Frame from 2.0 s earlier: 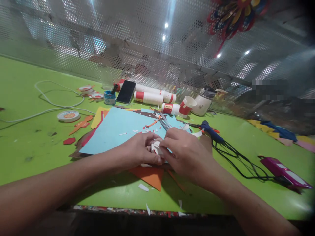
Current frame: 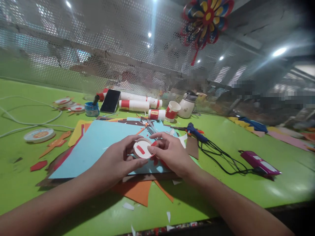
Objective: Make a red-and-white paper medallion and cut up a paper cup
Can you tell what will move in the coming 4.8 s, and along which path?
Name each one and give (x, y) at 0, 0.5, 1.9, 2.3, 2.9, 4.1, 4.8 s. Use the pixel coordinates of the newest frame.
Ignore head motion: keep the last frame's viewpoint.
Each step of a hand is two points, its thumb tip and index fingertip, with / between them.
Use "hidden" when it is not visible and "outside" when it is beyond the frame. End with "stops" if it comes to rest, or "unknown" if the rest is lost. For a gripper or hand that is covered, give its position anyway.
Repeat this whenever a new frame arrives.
round red-and-white paper medallion: (143, 149) (141, 143) (144, 159) (146, 165) (146, 166) stops
blue hot glue gun: (195, 133) (195, 133) (190, 135) (189, 141) (187, 151) hidden hidden
small red paper strip: (141, 150) (138, 145) (141, 159) (142, 165) (142, 165) stops
left hand: (148, 158)/(147, 140) (148, 153)/(144, 136) (144, 178)/(149, 149) (141, 188)/(150, 153) (144, 184)/(149, 156) (140, 188)/(150, 158) (141, 188)/(152, 158)
right hand: (148, 148)/(149, 139) (188, 120)/(187, 120) (188, 146)/(182, 148) unknown

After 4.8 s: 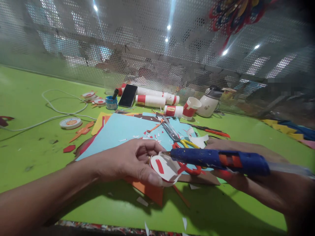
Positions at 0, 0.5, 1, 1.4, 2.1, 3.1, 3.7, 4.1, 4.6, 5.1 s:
round red-and-white paper medallion: (164, 168) (164, 167) (164, 169) (164, 170) (163, 167) (156, 155) (161, 157) (164, 161) (170, 183) (171, 183)
blue hot glue gun: hidden (220, 161) (235, 126) (242, 108) (208, 131) stops
small red paper strip: (159, 167) (160, 166) (159, 168) (160, 169) (160, 166) hidden (179, 140) (184, 141) (185, 154) (179, 167)
left hand: (157, 189)/(169, 157) (161, 187)/(168, 159) (158, 196)/(168, 160) (158, 200)/(169, 160) (162, 191)/(171, 159) (168, 174)/(164, 149) (169, 174)/(167, 150) (169, 182)/(171, 153) (163, 210)/(179, 169) (162, 212)/(179, 169)

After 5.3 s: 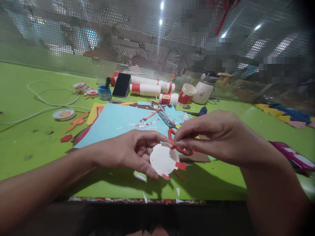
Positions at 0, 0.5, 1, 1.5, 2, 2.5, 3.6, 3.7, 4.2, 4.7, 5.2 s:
round red-and-white paper medallion: (164, 160) (163, 156) (163, 156) (163, 156) (163, 157) (163, 157) (158, 147) (157, 144) (158, 126) (156, 124) (153, 128)
small red paper strip: (173, 147) (165, 143) (163, 142) (162, 143) (162, 144) (163, 143) (163, 133) (164, 131) (171, 119) (168, 119) (170, 123)
left hand: (159, 181)/(172, 148) (158, 175)/(174, 150) (158, 171)/(173, 149) (158, 173)/(175, 149) (159, 173)/(175, 150) (158, 173)/(174, 150) (153, 160)/(169, 137) (154, 153)/(168, 131) (158, 140)/(164, 116) (158, 134)/(162, 113) (150, 143)/(159, 114)
right hand: (178, 145)/(176, 146) (172, 141)/(165, 143) (169, 138)/(162, 142) (167, 139)/(162, 143) (169, 140)/(161, 143) (169, 138)/(164, 136) (170, 144)/(176, 153) (171, 142)/(177, 149) (171, 130)/(172, 138) (165, 130)/(169, 138) (167, 134)/(174, 151)

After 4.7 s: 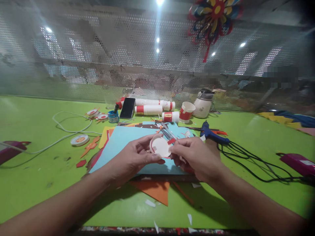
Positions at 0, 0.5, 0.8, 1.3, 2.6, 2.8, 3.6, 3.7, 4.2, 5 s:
blue hot glue gun: (212, 135) (212, 135) (212, 135) (212, 135) (219, 110) (215, 123) (198, 143) (197, 143) stops
small red paper strip: (171, 141) (173, 146) (173, 146) (174, 143) (171, 149) stops
left hand: (163, 157)/(165, 136) (156, 166)/(162, 138) (155, 167)/(163, 138) (155, 159)/(163, 136) (152, 149)/(162, 138) (151, 148)/(162, 137) (155, 150)/(162, 143) stops
right hand: (169, 151)/(173, 159) (171, 156)/(179, 172) (170, 155)/(178, 172) (169, 151)/(176, 167) (219, 117)/(210, 120) (220, 129)/(205, 135) (204, 156)/(199, 156) (203, 155)/(199, 158) (203, 154)/(201, 160) (201, 156)/(202, 161)

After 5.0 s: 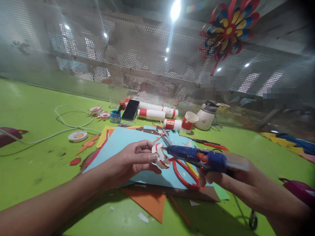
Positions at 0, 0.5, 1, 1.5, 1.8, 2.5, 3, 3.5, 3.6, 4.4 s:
blue hot glue gun: (199, 157) (199, 158) (199, 158) (200, 157) (200, 158) (202, 151) (223, 134) (213, 146) (207, 143) (207, 143)
left hand: (157, 158)/(164, 153) (157, 158)/(164, 153) (157, 157)/(164, 152) (158, 158)/(164, 152) (158, 157)/(164, 151) (157, 158)/(164, 150) (157, 159)/(164, 149) (152, 158)/(163, 147) (153, 158)/(163, 147) (154, 160)/(161, 143)
right hand: (205, 172)/(205, 177) (205, 174)/(204, 177) (206, 173)/(206, 178) (206, 172)/(206, 178) (207, 175)/(205, 177) (210, 167)/(211, 177) (218, 138)/(218, 135) (212, 143)/(210, 139) (208, 134)/(205, 133) (195, 148)/(193, 151)

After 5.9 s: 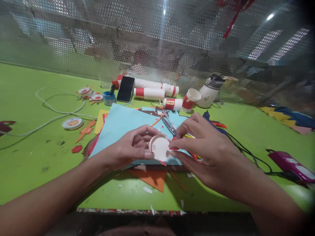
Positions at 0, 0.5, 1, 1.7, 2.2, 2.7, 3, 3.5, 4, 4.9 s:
right hand: (177, 148)/(171, 154) (169, 147)/(172, 150) (170, 143)/(169, 148) (171, 144)/(166, 145) (169, 147)/(168, 148) (171, 149)/(169, 149) (175, 157)/(172, 159) (179, 145)/(174, 152) (177, 130)/(179, 128) (177, 130)/(179, 137)

